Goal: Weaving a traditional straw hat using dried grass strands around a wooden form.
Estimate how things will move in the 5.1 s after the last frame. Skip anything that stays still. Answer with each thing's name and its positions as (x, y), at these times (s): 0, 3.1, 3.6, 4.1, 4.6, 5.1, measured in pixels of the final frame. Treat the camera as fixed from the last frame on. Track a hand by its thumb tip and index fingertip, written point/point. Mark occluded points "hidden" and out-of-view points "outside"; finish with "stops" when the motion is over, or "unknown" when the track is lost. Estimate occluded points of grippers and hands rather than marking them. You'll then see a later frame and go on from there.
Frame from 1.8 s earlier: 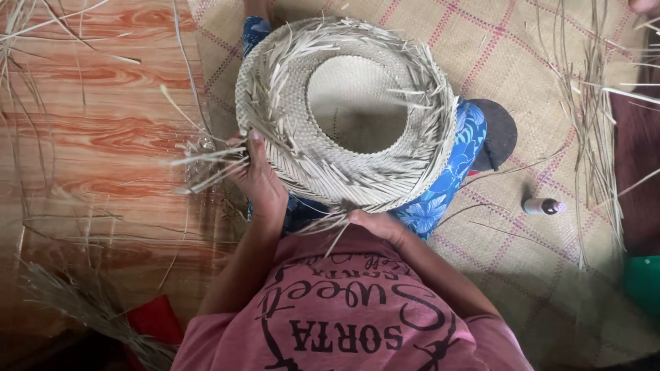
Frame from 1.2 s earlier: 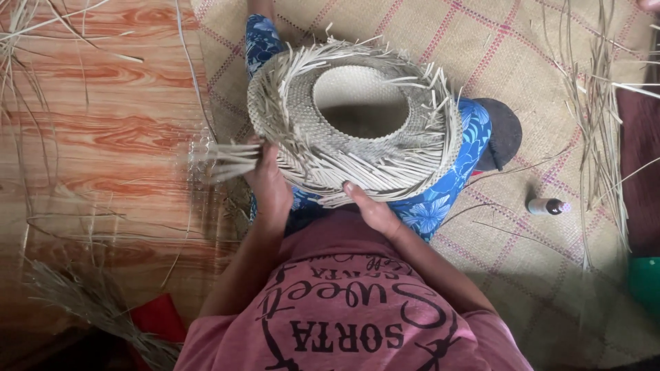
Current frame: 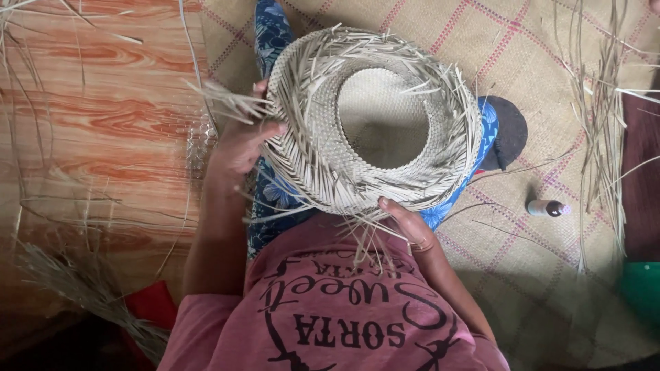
partly woven straw hat: (373, 118) (309, 76) (324, 64) (317, 96) (295, 93) (313, 81)
left hand: (289, 125)/(272, 81) (45, 82)/(27, 62) (278, 108)/(233, 66) (296, 120)/(288, 105) (283, 147)/(273, 138) (261, 109)/(269, 140)
right hand: (382, 199)/(383, 197) (285, 133)/(287, 138) (305, 109)/(304, 128) (306, 148)/(329, 108) (277, 169)/(295, 156) (304, 159)/(303, 136)

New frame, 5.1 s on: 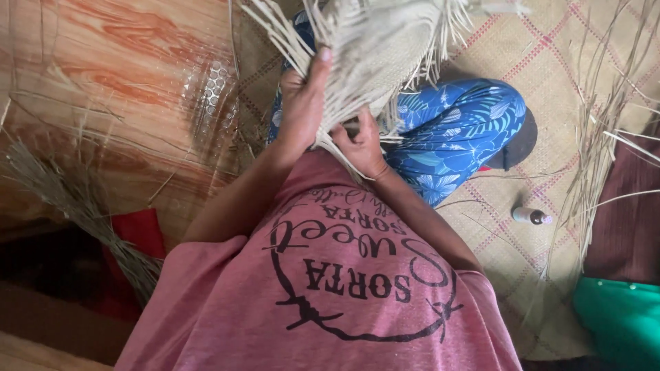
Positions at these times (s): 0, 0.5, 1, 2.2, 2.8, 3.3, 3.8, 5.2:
partly woven straw hat: (376, 52) (369, 64) (390, 68) (399, 71) (408, 42) (369, 26) (419, 63) (399, 75)
left hand: (322, 64)/(318, 99) (305, 67)/(310, 95) (333, 115)/(324, 103) (328, 114)/(328, 106) (338, 122)/(321, 89) (269, 88)/(285, 90) (330, 124)/(326, 121) (319, 101)/(324, 121)
right hand: (337, 130)/(343, 107) (332, 127)/(343, 111) (346, 105)/(352, 102) (350, 96)/(353, 107) (352, 104)/(346, 96) (275, 92)/(285, 87) (357, 108)/(357, 109) (348, 103)/(349, 105)

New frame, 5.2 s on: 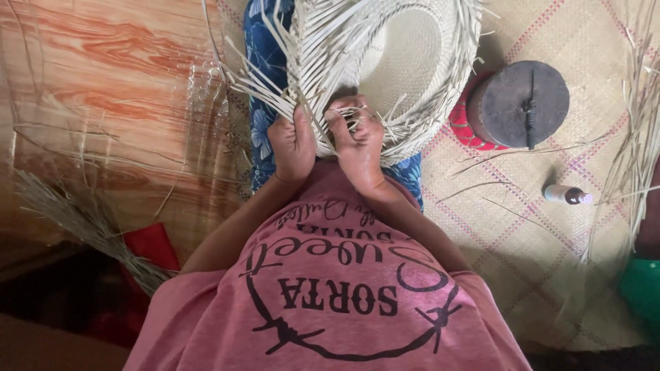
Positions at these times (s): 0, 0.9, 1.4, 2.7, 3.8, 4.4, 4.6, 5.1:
left hand: (300, 110)/(310, 129) (309, 103)/(312, 128) (318, 128)/(312, 126) (311, 112)/(309, 99) (325, 112)/(321, 109) (323, 112)/(318, 111) (323, 109)/(318, 101) (316, 116)/(314, 100)
right hand: (328, 111)/(330, 113) (330, 103)/(331, 106) (331, 104)/(331, 102) (319, 104)/(321, 99) (337, 97)/(332, 99) (329, 110)/(334, 97) (331, 102)/(335, 96) (346, 96)/(344, 93)

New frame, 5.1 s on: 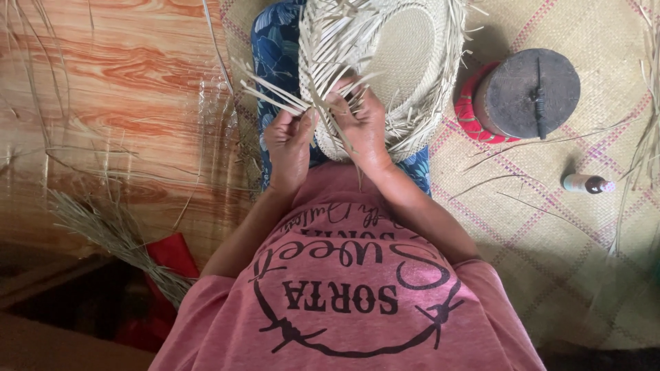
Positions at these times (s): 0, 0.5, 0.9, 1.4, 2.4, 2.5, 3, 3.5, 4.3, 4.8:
left hand: (311, 118)/(309, 103) (309, 116)/(307, 99) (313, 115)/(312, 105) (318, 117)/(316, 106) (296, 99)/(302, 93) (302, 100)/(304, 87) (305, 107)/(311, 98) (320, 124)/(315, 131) (322, 128)/(324, 120) (322, 125)/(321, 123)
right hand: (334, 96)/(331, 94) (326, 104)/(323, 100) (329, 102)/(324, 104) (325, 89)/(325, 89) (322, 106)/(318, 107) (323, 111)/(321, 112) (320, 112)/(319, 105) (325, 111)/(323, 105) (328, 106)/(333, 111) (326, 104)/(325, 107)

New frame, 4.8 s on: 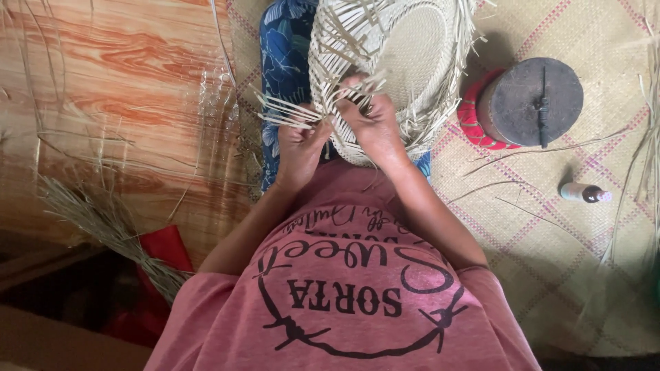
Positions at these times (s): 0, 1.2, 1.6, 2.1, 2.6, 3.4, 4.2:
left hand: (332, 121)/(331, 120) (335, 122)/(332, 110) (333, 124)/(330, 113) (340, 125)/(334, 115) (322, 89)/(326, 95) (322, 97)/(329, 89) (329, 98)/(339, 94)
right hand: (337, 100)/(337, 103) (345, 105)/(347, 110) (348, 95)/(348, 117) (355, 125)/(360, 95) (343, 99)/(339, 102) (334, 103)/(336, 103) (342, 107)/(343, 103)

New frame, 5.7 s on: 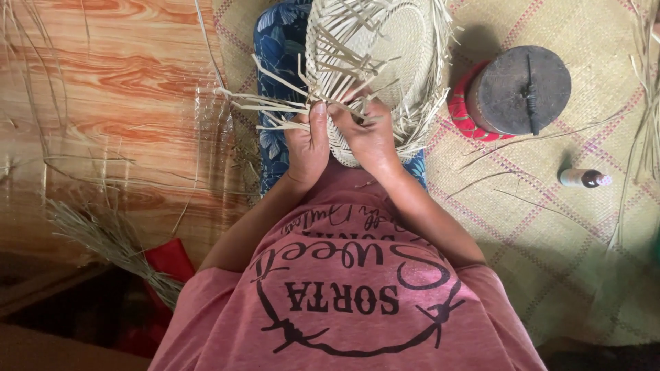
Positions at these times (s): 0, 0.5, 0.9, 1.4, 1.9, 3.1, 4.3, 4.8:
left hand: (320, 108)/(331, 122) (325, 110)/(334, 118) (324, 109)/(334, 122) (321, 115)/(331, 125) (374, 180)/(376, 151) (329, 127)/(323, 116) stops
right hand: (338, 113)/(336, 116) (345, 99)/(342, 100) (342, 105)/(340, 104) (336, 110)/(334, 113) (359, 120)/(378, 92) (339, 99)/(335, 95) (350, 117)/(378, 108) (339, 79)/(336, 77)

